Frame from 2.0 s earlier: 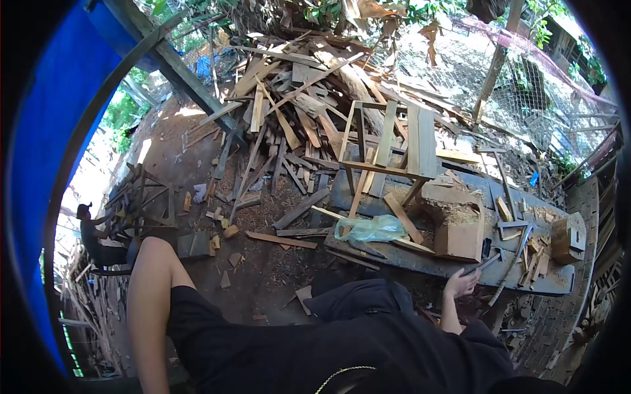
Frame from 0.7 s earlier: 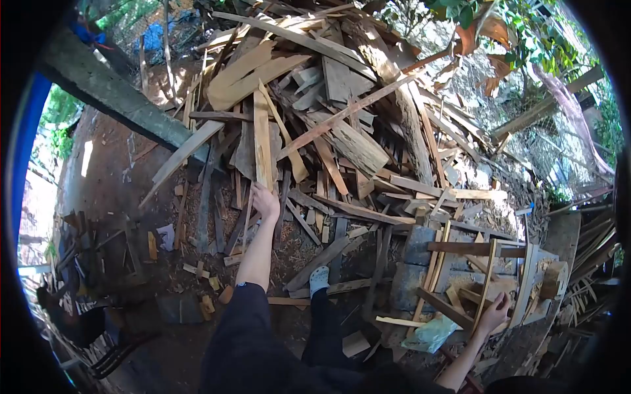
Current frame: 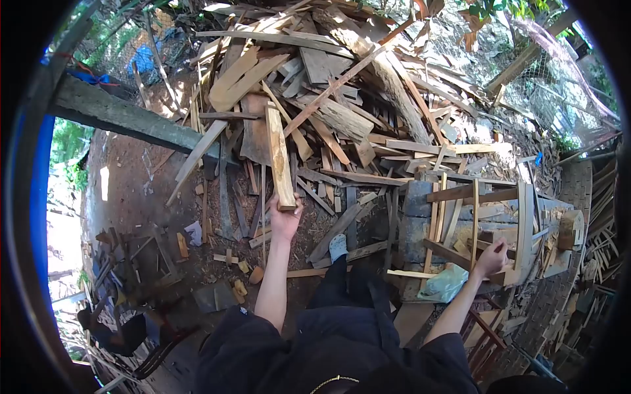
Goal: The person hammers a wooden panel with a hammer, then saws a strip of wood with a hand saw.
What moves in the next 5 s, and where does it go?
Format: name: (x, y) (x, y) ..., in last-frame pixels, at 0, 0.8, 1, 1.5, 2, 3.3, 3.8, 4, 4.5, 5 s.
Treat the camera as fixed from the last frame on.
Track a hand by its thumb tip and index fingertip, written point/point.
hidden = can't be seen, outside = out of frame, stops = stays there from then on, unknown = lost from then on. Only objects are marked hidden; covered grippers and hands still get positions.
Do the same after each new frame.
thick pale wooden beam: (279, 156) (281, 165) (279, 164) (326, 155) (408, 176) (448, 212) (441, 200) (415, 201) (316, 191) (267, 97)
left hand: (275, 194)/(289, 186) (264, 196)/(282, 188) (266, 208)/(283, 197) (327, 265)/(327, 234) (321, 256)/(351, 257) (348, 262)/(340, 256) (370, 255)/(358, 241) (360, 245)/(347, 244) (299, 221)/(284, 230) (267, 128)/(268, 145)
right hand: (501, 237)/(501, 240) (501, 237)/(500, 239) (504, 236)/(504, 236) (409, 161)/(400, 154) (445, 152)/(430, 134) (470, 198)/(460, 187) (442, 186)/(435, 182) (428, 198)/(419, 190) (418, 218)/(415, 219) (392, 163)/(391, 165)

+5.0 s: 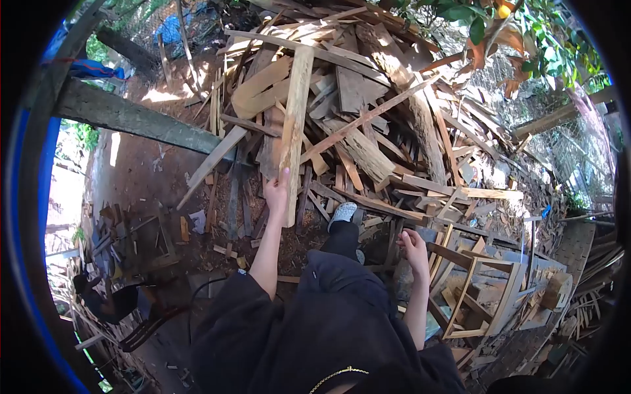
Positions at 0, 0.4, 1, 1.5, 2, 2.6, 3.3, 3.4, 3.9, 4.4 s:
thick pale wooden beam: (294, 133) (256, 125) (251, 153) (248, 147) (244, 127) stops
long thin wood strip: (367, 117) (367, 117) (367, 117) (367, 117) (367, 117) (367, 117) (367, 117) (367, 117) (382, 109) (387, 113)
left hand: (289, 170)/(287, 182) (260, 146)/(274, 153) (255, 158)/(265, 167) (276, 163)/(257, 168) (309, 46)/(299, 40) (331, 40)/(335, 28) (327, 38)/(330, 31) (331, 38)/(334, 29) (380, 122)/(383, 105) (380, 117)/(387, 105)
right hand: (404, 232)/(403, 230) (405, 211)/(403, 211) (398, 204)/(398, 204) (397, 212)/(397, 212) (400, 226)/(399, 228) (401, 247)/(399, 250) (406, 244)/(405, 245) (404, 244)/(403, 245) (398, 249)/(397, 251) (391, 255)/(390, 257)

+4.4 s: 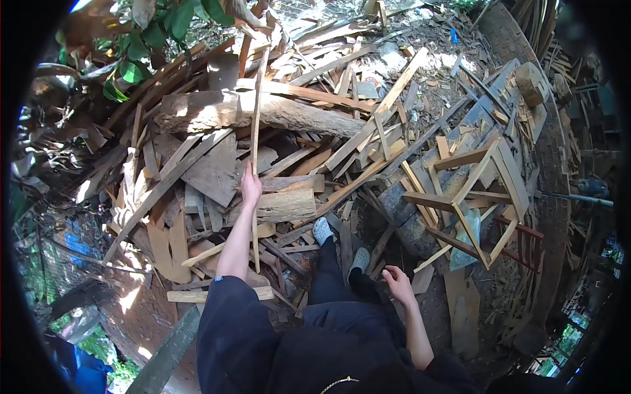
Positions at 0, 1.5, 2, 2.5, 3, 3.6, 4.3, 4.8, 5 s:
long thin wood strip: (254, 160) (466, 279) (490, 264) (520, 252) (530, 263) (548, 252) (504, 217) (513, 215) (525, 211)
left hand: (253, 174)/(245, 158) (487, 338)/(493, 325) (516, 303)/(514, 296) (537, 294)/(541, 289) (553, 289)/(557, 288) (567, 272)/(570, 272) (533, 219)/(533, 216) (540, 211)/(542, 205) (548, 211)/(549, 206)
right hand: (384, 270)/(386, 267) (457, 362)/(456, 358) (486, 340)/(483, 337) (516, 327)/(514, 325) (539, 299)/(538, 296) (572, 280)/(571, 276) (527, 226)/(527, 222) (525, 223)/(527, 218) (531, 217)/(531, 219)

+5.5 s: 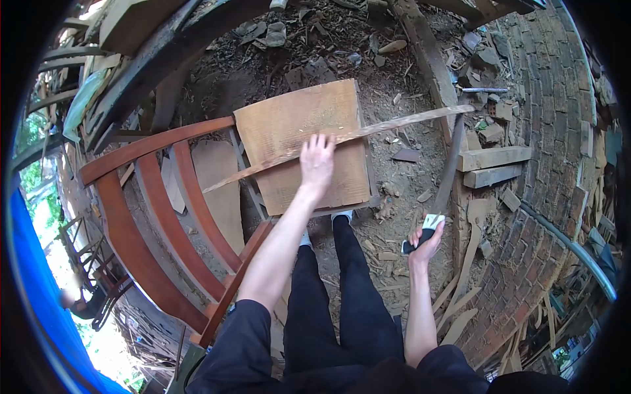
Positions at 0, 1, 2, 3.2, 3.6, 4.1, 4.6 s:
long thin wood strip: (333, 141) (319, 158) (325, 150) (332, 154) (325, 154) stops
hand saw with black handle: (447, 179) (396, 175) (403, 181) (386, 163) (403, 188) (403, 190) (399, 166)
left hand: (332, 147)/(332, 135) (337, 146)/(322, 127) (339, 130)/(332, 132) (368, 139)/(361, 136) (363, 134)/(357, 135) stops
right hand: (444, 222)/(426, 214) (399, 228)/(396, 228) (406, 236)/(404, 240) (395, 189)/(389, 199) (408, 237)/(411, 236) (407, 243)/(403, 244) (406, 217)/(402, 223)

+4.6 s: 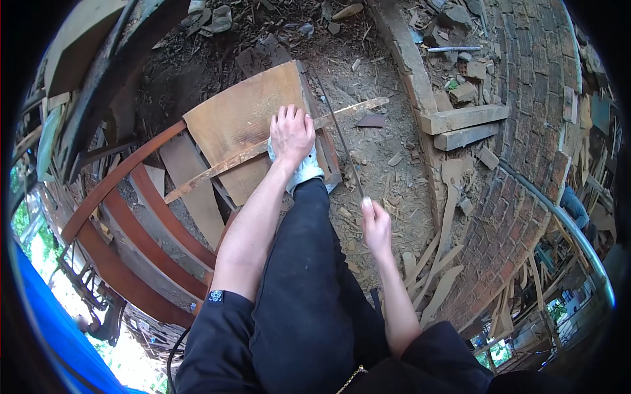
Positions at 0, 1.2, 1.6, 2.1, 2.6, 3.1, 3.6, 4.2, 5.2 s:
hand saw with black handle: (346, 153) (345, 142) (362, 195) (357, 182) (343, 140) (327, 110) (329, 110) (332, 123) (349, 171)
right hand: (361, 201)/(361, 204) (365, 195)/(366, 204) (379, 259)/(379, 260) (380, 257)/(380, 259) (356, 200)/(362, 205) (335, 144)/(344, 160) (343, 149)/(348, 163) (342, 165)/(351, 179) (358, 232)/(365, 238)

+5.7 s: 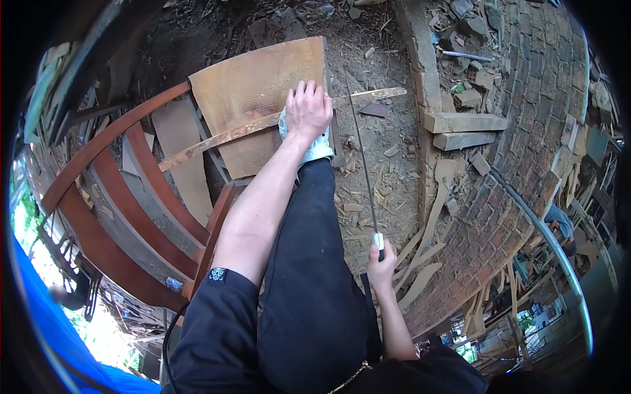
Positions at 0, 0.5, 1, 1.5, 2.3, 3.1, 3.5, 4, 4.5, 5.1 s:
hand saw with black handle: (366, 172) (358, 145) (360, 141) (353, 106) (358, 148) (357, 125) (369, 181) (364, 180) (356, 127) (364, 177)
right hand: (372, 237)/(372, 243) (358, 203)/(362, 210) (366, 209)/(369, 214) (358, 144)/(359, 157) (359, 213)/(361, 219) (363, 174)/(363, 185) (373, 243)/(373, 246) (368, 248)/(367, 252) (356, 186)/(358, 196) (370, 247)/(370, 246)

